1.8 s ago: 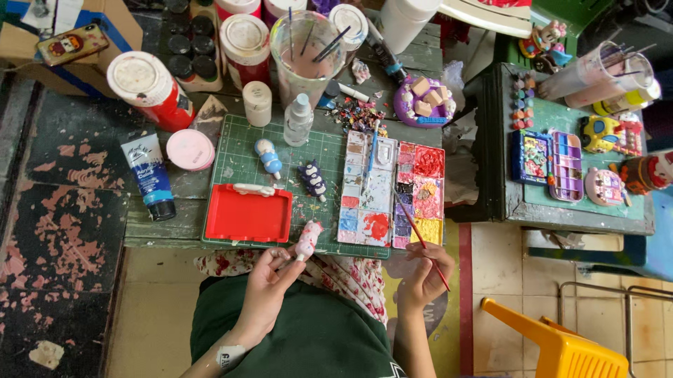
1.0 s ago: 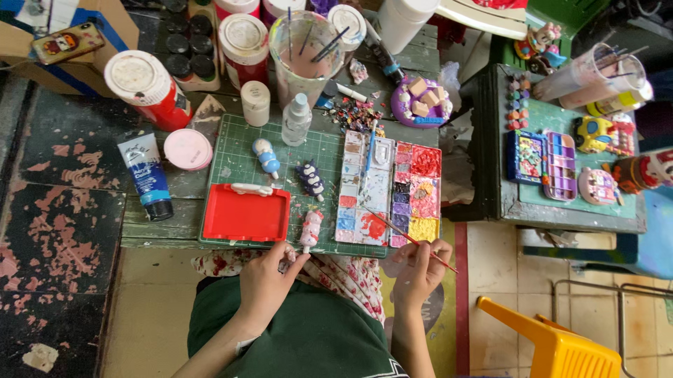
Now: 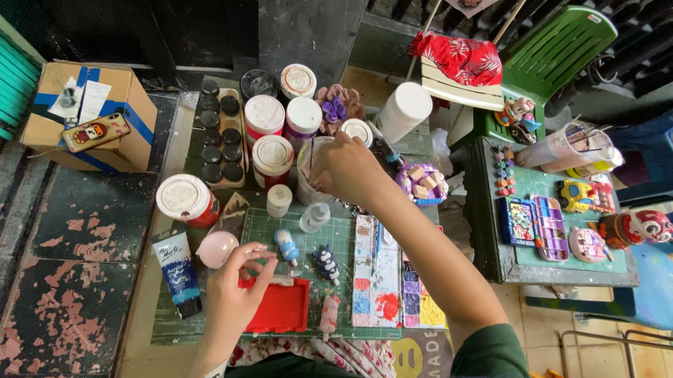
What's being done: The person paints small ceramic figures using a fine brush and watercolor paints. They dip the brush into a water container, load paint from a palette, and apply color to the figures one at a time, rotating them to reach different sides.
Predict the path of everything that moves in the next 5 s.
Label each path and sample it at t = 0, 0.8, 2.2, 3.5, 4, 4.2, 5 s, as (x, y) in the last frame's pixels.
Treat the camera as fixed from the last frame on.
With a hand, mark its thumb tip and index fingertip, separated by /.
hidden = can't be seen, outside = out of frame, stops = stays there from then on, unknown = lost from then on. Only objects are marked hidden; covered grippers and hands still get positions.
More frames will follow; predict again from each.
red paintbrush: hidden hidden hidden (301, 180) (308, 169) (309, 173) (264, 201)
blue paintbrush with wider tip: hidden (334, 173) hidden (293, 180) (303, 169) (304, 173) (337, 199)
left hand: (271, 264)/(260, 247) (239, 321)/(226, 301) (204, 366)/(212, 359) (198, 346)/(196, 334) (200, 342)/(197, 330) (203, 342)/(200, 331) (193, 337)/(191, 328)
right hand: (328, 187)/(318, 185) (359, 137)/(367, 131) (257, 204)/(260, 187) (321, 158)/(318, 150) (337, 148)/(333, 141) (335, 152)/(338, 147) (371, 208)/(331, 193)

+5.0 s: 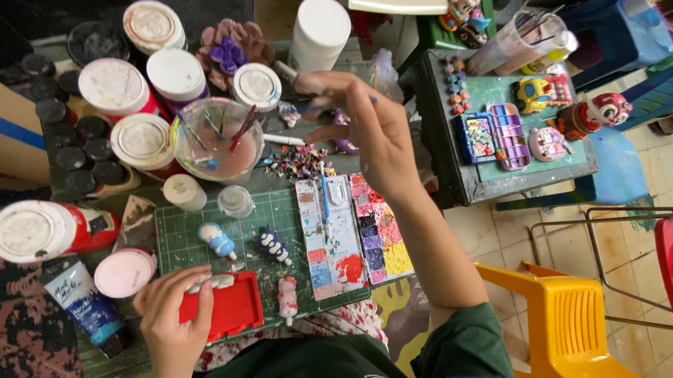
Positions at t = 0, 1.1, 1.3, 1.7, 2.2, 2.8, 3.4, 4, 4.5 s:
blue paintbrush with wider tip: (321, 89) (417, 235) (427, 243) (472, 273) (448, 272) (437, 272) (432, 268) stops
left hand: (208, 283)/(203, 275) (203, 320)/(191, 330) (201, 338)/(193, 338) (204, 343)/(205, 337) (225, 332)/(226, 327) (226, 329)/(214, 333) (222, 327)/(211, 328) (232, 325)/(226, 327) (228, 324)/(222, 329)
right hand: (360, 90)/(313, 85) (429, 240)/(424, 241) (434, 243)/(432, 248) (469, 268)/(470, 265) (448, 270)/(444, 267) (433, 267)/(432, 264) (425, 263)/(425, 258) (425, 267)/(424, 266) (427, 263)/(421, 262)

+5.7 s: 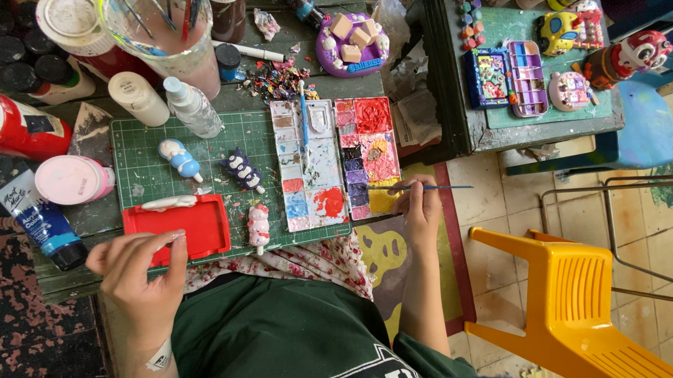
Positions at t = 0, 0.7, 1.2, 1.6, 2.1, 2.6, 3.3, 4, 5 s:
blue paintbrush with wider tip: (420, 187) (411, 182) (417, 186) (424, 199) (432, 204) (419, 198) (362, 163) (416, 209) (439, 211)
left hand: (181, 238)/(173, 240) (182, 238)/(174, 241) (185, 245)/(177, 248) (189, 248)/(180, 251) (206, 247)/(199, 248) (201, 249)/(195, 250) (197, 249)/(189, 247) (186, 251)/(186, 251) (247, 251)/(247, 247)
right hand: (418, 184)/(408, 184) (409, 178)/(398, 179) (423, 180)/(413, 182) (429, 194)/(422, 195) (442, 199)/(433, 200) (426, 192)/(418, 193) (361, 156)/(359, 156) (414, 203)/(415, 203) (445, 208)/(444, 208)

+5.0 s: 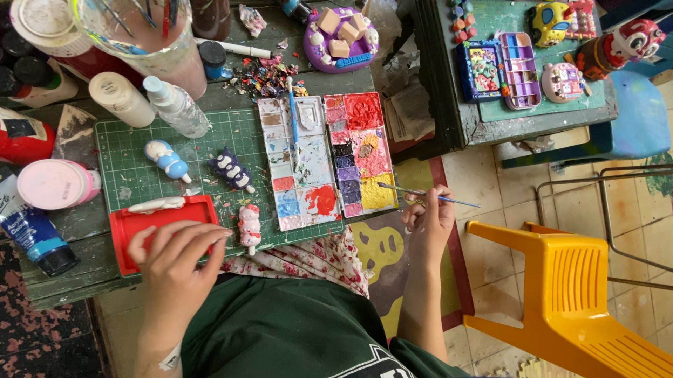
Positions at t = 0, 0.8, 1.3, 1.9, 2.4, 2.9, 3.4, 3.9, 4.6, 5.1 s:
blue paintbrush with wider tip: (428, 195) (416, 191) (433, 192) (447, 192) (445, 192) (398, 162) (400, 168) (363, 155) (402, 175) (412, 195)
left hand: (223, 239)/(222, 234) (207, 243)/(210, 238) (303, 226)/(311, 205) (353, 190)/(336, 158) (342, 199)/(334, 156) (218, 232)/(206, 221) (220, 231)/(212, 223) (217, 234)/(197, 241) (230, 239)/(220, 238) (256, 241)/(244, 231)
right hand: (435, 192)/(434, 192) (423, 187)/(422, 190) (441, 188)/(438, 188) (458, 190)/(452, 191) (455, 189)/(448, 190) (395, 159)/(398, 161) (404, 164)/(403, 165) (362, 150)/(364, 151) (409, 171)/(407, 170) (419, 189)/(417, 190)

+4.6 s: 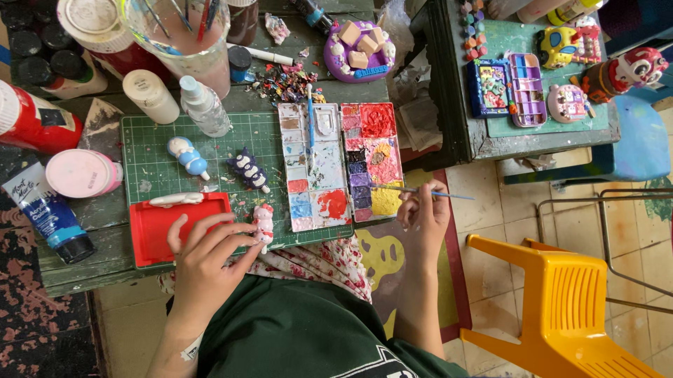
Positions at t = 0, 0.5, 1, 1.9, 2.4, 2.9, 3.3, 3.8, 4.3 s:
blue paintbrush with wider tip: (421, 191) (428, 210) (431, 212) (417, 204) (418, 203) (420, 203) (395, 186) (388, 198) (385, 211)
left hand: (259, 244)/(251, 243) (282, 247)/(272, 237) (334, 242)/(312, 201) (346, 239)/(328, 191) (354, 241)/(341, 185) (349, 220)/(331, 171) (346, 226)/(326, 182) stops
right hand: (428, 187)/(426, 186) (436, 205)/(434, 205) (438, 209)/(435, 208) (420, 199)/(418, 199) (425, 199)/(422, 198) (424, 198)/(421, 198) (390, 182)/(394, 181) (381, 194)/(388, 193) (375, 205)/(381, 203)

